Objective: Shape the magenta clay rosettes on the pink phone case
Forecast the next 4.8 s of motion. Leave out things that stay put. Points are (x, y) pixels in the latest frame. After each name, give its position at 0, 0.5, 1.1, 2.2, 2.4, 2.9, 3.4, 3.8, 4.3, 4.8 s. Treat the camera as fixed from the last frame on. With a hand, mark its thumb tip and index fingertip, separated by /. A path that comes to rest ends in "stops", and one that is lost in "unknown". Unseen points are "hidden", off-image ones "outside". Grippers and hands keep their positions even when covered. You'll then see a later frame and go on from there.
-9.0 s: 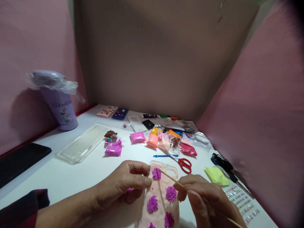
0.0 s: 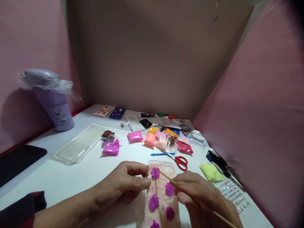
pink phone case with magenta rosettes: (161, 200) (163, 200) (166, 207) stops
long wooden skewer: (199, 203) (220, 132) (200, 127) (229, 185) (228, 190) (225, 190) (223, 192) (224, 193) (226, 196) (227, 198)
left hand: (155, 182)/(159, 177) (156, 180)/(160, 177) (160, 186)/(163, 186) (159, 184)/(162, 182) (159, 184)/(163, 183) (158, 185)/(163, 183) stops
right hand: (181, 193)/(177, 189) (168, 157)/(167, 162) (169, 153)/(167, 162) (180, 178)/(179, 178) (177, 179)/(176, 179) stops

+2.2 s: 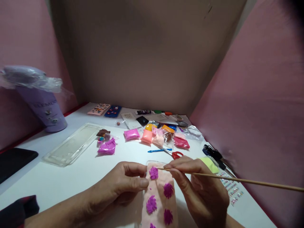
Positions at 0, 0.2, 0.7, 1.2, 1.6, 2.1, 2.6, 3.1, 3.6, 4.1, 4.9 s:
long wooden skewer: (223, 178) (222, 182) (219, 183) (217, 185) (218, 186) (220, 189) (220, 191) (221, 190) (221, 192) (220, 195) (221, 196)
right hand: (175, 173)/(174, 173) (173, 175)/(171, 175) (172, 175)/(170, 175) (172, 175)/(168, 175) (172, 176)/(168, 175) (172, 177)/(169, 175) (172, 175)/(168, 175) (174, 177)/(170, 176) (173, 177)/(170, 176) (173, 180)/(169, 179) (174, 180)/(171, 179)

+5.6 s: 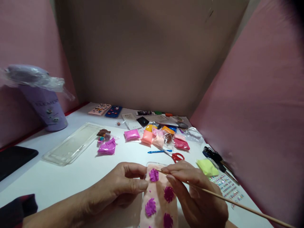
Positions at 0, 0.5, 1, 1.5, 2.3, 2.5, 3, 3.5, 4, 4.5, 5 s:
long wooden skewer: (222, 198) (221, 199) (217, 198) (211, 200) (211, 197) (208, 199) (210, 199) (208, 199) (210, 198) (227, 189) (173, 133)
left hand: (153, 183)/(156, 180) (153, 184)/(157, 181) (152, 183)/(158, 181) (153, 182)/(157, 180) (153, 183)/(157, 183) (154, 184)/(156, 184) (153, 184)/(157, 183) (153, 184)/(157, 183) (153, 185)/(158, 182) (151, 181)/(154, 180) (147, 179)/(150, 171)
right hand: (173, 179)/(171, 178) (173, 179)/(172, 178) (174, 179)/(172, 180) (174, 181)/(171, 181) (174, 180)/(171, 181) (174, 181)/(170, 182) (173, 181)/(170, 182) (174, 181)/(171, 182) (173, 181)/(171, 182) (195, 173)/(185, 175) (165, 160)/(167, 172)

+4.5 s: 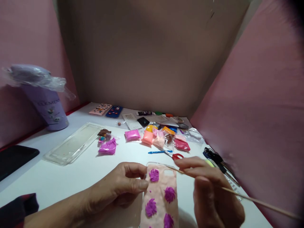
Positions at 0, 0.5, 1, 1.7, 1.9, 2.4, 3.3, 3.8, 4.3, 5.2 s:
pink phone case with magenta rosettes: (160, 203) (158, 198) (158, 205) (153, 197) (151, 198) (147, 204) stops
long wooden skewer: (228, 191) (174, 134) (168, 136) (170, 130) (232, 143) (231, 170) (222, 166) (221, 167) stops
left hand: (151, 182)/(155, 180) (147, 180)/(150, 171) (147, 167)/(141, 177) (148, 173)/(145, 179) (146, 174)/(142, 177) (147, 179)/(149, 177) (147, 181)/(153, 178) (148, 181)/(152, 180) (148, 182)/(152, 183) (147, 182)/(151, 184)
right hand: (196, 174)/(187, 176) (165, 161)/(168, 173) (162, 164)/(169, 178) (171, 157)/(171, 168) (193, 155)/(182, 165) (186, 164)/(177, 168) (176, 167)/(171, 171) stops

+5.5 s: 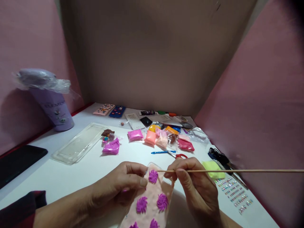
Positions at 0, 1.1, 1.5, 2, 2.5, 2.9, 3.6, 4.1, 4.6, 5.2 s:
long wooden skewer: (227, 171) (225, 176) (225, 175) (225, 175) (225, 176) (224, 175) (224, 176) (226, 178) (225, 178) (225, 180)
right hand: (180, 169)/(174, 173) (181, 171)/(176, 175) (186, 173)/(178, 177) (185, 172)/(178, 178) (186, 173)/(178, 177) (184, 173)/(177, 179) (184, 173)/(177, 178) (185, 176)/(178, 180) (185, 176)/(177, 180) (185, 179)/(178, 183)

